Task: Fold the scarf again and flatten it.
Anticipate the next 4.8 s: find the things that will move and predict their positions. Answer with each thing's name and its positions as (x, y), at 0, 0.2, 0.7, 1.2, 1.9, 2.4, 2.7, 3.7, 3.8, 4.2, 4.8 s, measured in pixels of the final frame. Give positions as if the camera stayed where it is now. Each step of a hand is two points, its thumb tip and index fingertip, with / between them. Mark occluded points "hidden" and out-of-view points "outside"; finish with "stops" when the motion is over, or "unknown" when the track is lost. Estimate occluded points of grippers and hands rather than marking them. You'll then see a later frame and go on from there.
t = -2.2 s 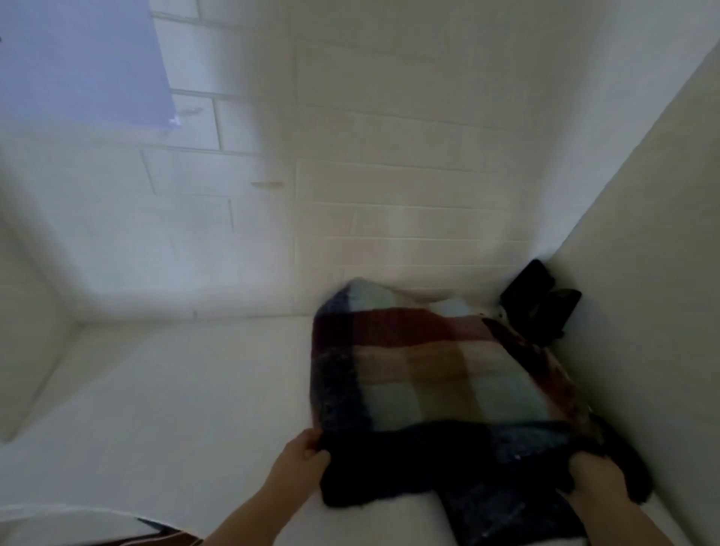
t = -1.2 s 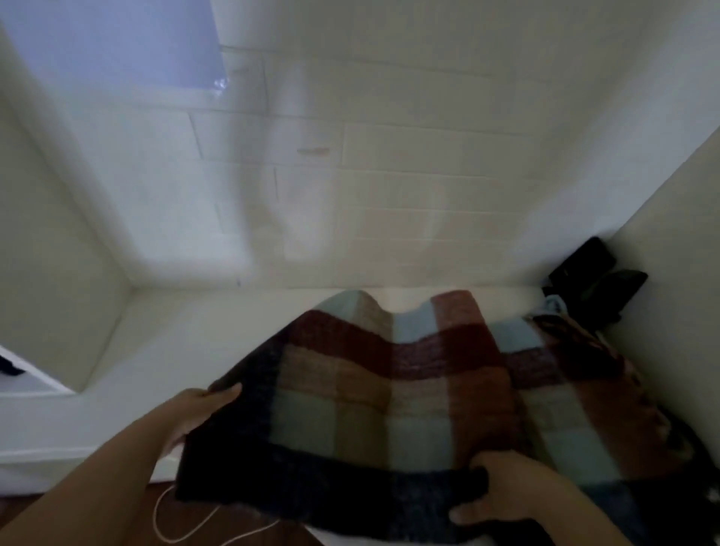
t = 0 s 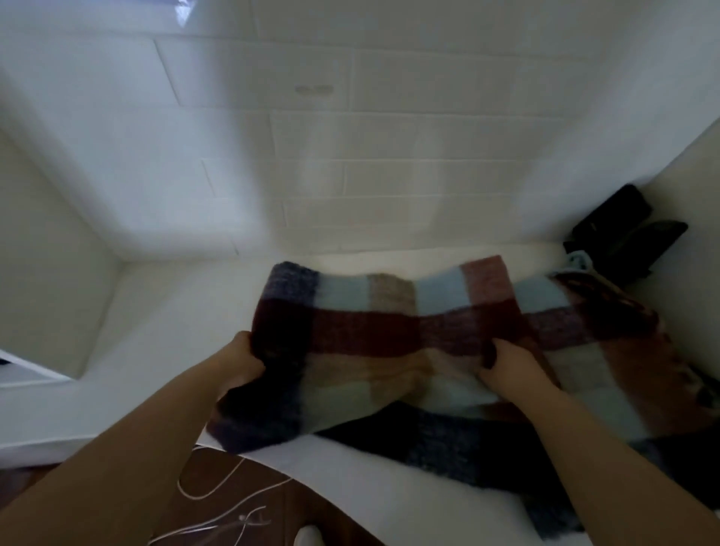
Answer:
multicolored plaid scarf: (433, 371) (425, 366) (393, 355) (424, 368) (525, 381) (543, 376) (521, 364) (468, 382) (462, 385) (467, 395) (464, 391)
left hand: (266, 374)/(255, 342) (280, 335)/(259, 348) (208, 327)/(172, 334) (277, 330)/(280, 319) (480, 374)/(458, 350) (457, 401)/(426, 406) (399, 320)/(406, 326) (444, 371)/(423, 324) (468, 416)/(436, 358) (424, 414)/(403, 400) (391, 380)/(360, 367)
right hand: (470, 372)/(485, 355) (464, 349)/(505, 317) (410, 340)/(427, 305) (423, 393)/(450, 350) (585, 401)/(586, 414) (637, 344)/(621, 340) (591, 322)/(580, 320) (618, 361)/(604, 341) (613, 418)/(607, 405) (604, 399)/(595, 395) (584, 404)/(628, 372)

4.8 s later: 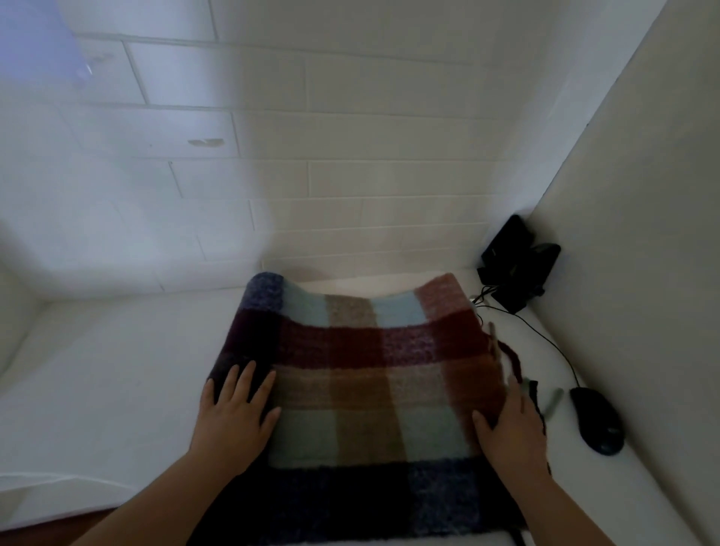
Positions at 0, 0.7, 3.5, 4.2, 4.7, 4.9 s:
multicolored plaid scarf: (360, 405) (359, 396) (293, 345) (361, 385) (387, 403) (392, 403)
left hand: (280, 396)/(265, 390) (287, 335)/(276, 307) (291, 241)/(305, 232) (298, 396)/(284, 352) (276, 369)/(248, 350) (292, 383)/(282, 391)
right hand: (473, 411)/(511, 378) (414, 341)/(432, 311) (339, 291)/(309, 299) (477, 365)/(478, 351) (522, 420)/(519, 426) (525, 420)/(524, 417)

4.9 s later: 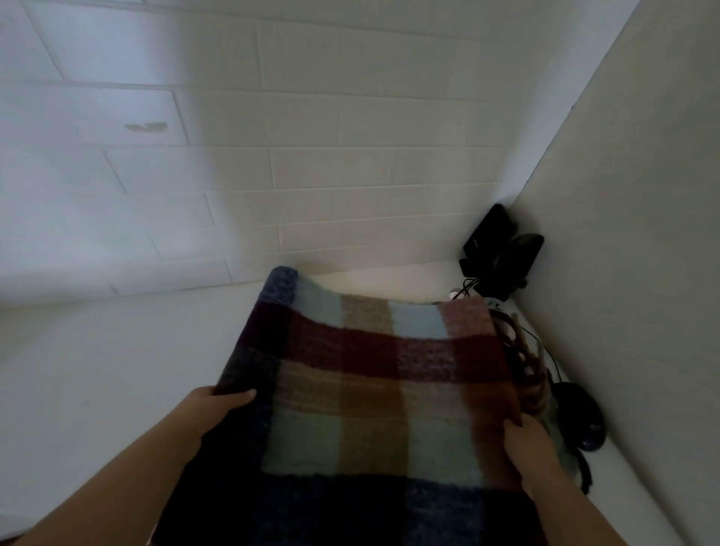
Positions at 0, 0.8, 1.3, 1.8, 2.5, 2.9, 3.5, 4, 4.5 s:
multicolored plaid scarf: (369, 411) (347, 404) (334, 415) (330, 419) (463, 423) (461, 431) (378, 398) (201, 340) (174, 342)
left hand: (258, 396)/(248, 404) (242, 400)/(228, 392) (205, 392)/(166, 374) (236, 376)/(241, 347) (427, 456)/(420, 419) (404, 399)/(371, 389) (339, 441)/(294, 423) (168, 400)/(171, 342) (81, 401)/(127, 355)
right hand: (508, 422)/(507, 418) (500, 403)/(510, 406) (386, 425)/(419, 387) (282, 492)/(300, 422) (516, 412)/(520, 397) (502, 420)/(522, 419) (412, 394)/(452, 401) (173, 369)/(141, 388) (265, 381)/(259, 339)

